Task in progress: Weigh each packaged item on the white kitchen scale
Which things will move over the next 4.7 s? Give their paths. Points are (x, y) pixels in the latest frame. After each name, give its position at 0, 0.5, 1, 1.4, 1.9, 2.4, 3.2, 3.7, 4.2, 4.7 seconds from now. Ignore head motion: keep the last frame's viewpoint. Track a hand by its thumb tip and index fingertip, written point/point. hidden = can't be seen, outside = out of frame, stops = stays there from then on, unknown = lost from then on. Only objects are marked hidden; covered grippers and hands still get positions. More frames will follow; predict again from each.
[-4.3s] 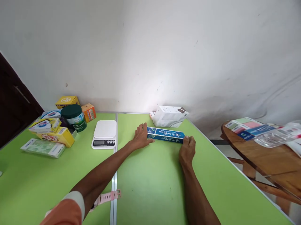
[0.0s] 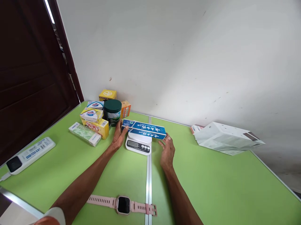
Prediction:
blue toothpaste box: (144, 129) (146, 130) (154, 135) (110, 140) (89, 132) (84, 132) stops
large white box with brown pictures: (228, 138) (228, 138) (228, 138) (228, 138) (228, 138) (228, 138) (228, 138) (236, 138) (227, 145) (220, 167)
long pink and white box: (196, 130) (196, 130) (196, 130) (196, 130) (196, 130) (196, 130) (196, 130) (196, 130) (187, 132) (176, 143)
left hand: (128, 124)/(123, 118) (130, 123)/(124, 117) (130, 126)/(126, 120) (72, 130)/(77, 127) (62, 118)/(67, 124) (59, 114)/(53, 113) (220, 154)/(197, 129) (222, 149)/(204, 124) (210, 153)/(193, 131) (199, 175)/(183, 143)
right hand: (170, 137)/(164, 132) (169, 133)/(164, 130) (172, 140)/(170, 134) (121, 160)/(131, 140) (90, 146)/(101, 132) (106, 153)/(118, 136) (297, 161)/(262, 152) (267, 142)/(249, 137) (257, 148)/(236, 142) (265, 182)/(234, 166)

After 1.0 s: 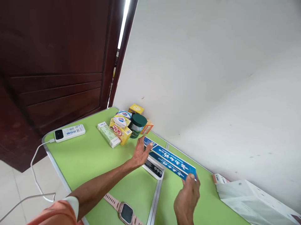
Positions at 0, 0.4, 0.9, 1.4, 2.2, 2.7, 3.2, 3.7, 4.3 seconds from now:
blue toothpaste box: (169, 161) (130, 146) (111, 132) (107, 130) stops
large white box with brown pictures: (259, 203) (259, 203) (259, 203) (259, 203) (259, 203) (271, 210) (257, 212) outside outside
long pink and white box: (220, 180) (220, 180) (220, 180) (220, 180) (220, 180) (220, 180) (205, 175) (190, 181) hidden
left hand: (151, 141)/(146, 135) (109, 125)/(108, 124) (98, 113)/(99, 118) (100, 109)/(94, 107) (244, 217)/(220, 176) (248, 214)/(229, 175) (230, 210)/(214, 177) outside/(199, 184) (221, 214)/(210, 183)
right hand: (190, 173)/(188, 167) (141, 166)/(150, 154) (115, 143)/(122, 136) (125, 155)/(138, 146) outside outside/(294, 220) outside/(271, 216) outside outside

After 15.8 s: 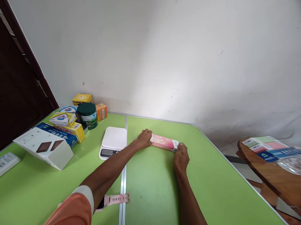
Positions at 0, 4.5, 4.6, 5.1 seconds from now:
long pink and white box: (165, 142) (120, 135) (121, 135) (77, 129)
left hand: (151, 144)/(152, 137) (106, 134)/(107, 128) (106, 132)/(106, 126) (35, 127)/(48, 116)

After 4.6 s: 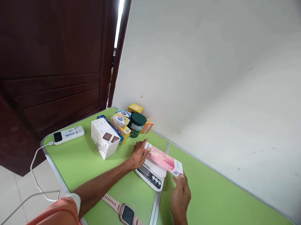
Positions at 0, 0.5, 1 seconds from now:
long pink and white box: (164, 159) (142, 136) (110, 127)
left hand: (150, 147)/(149, 140) (120, 121)/(122, 113) (93, 111)/(97, 111)
right hand: (183, 174)/(177, 168) (163, 161)/(158, 147) (112, 149)/(123, 134)

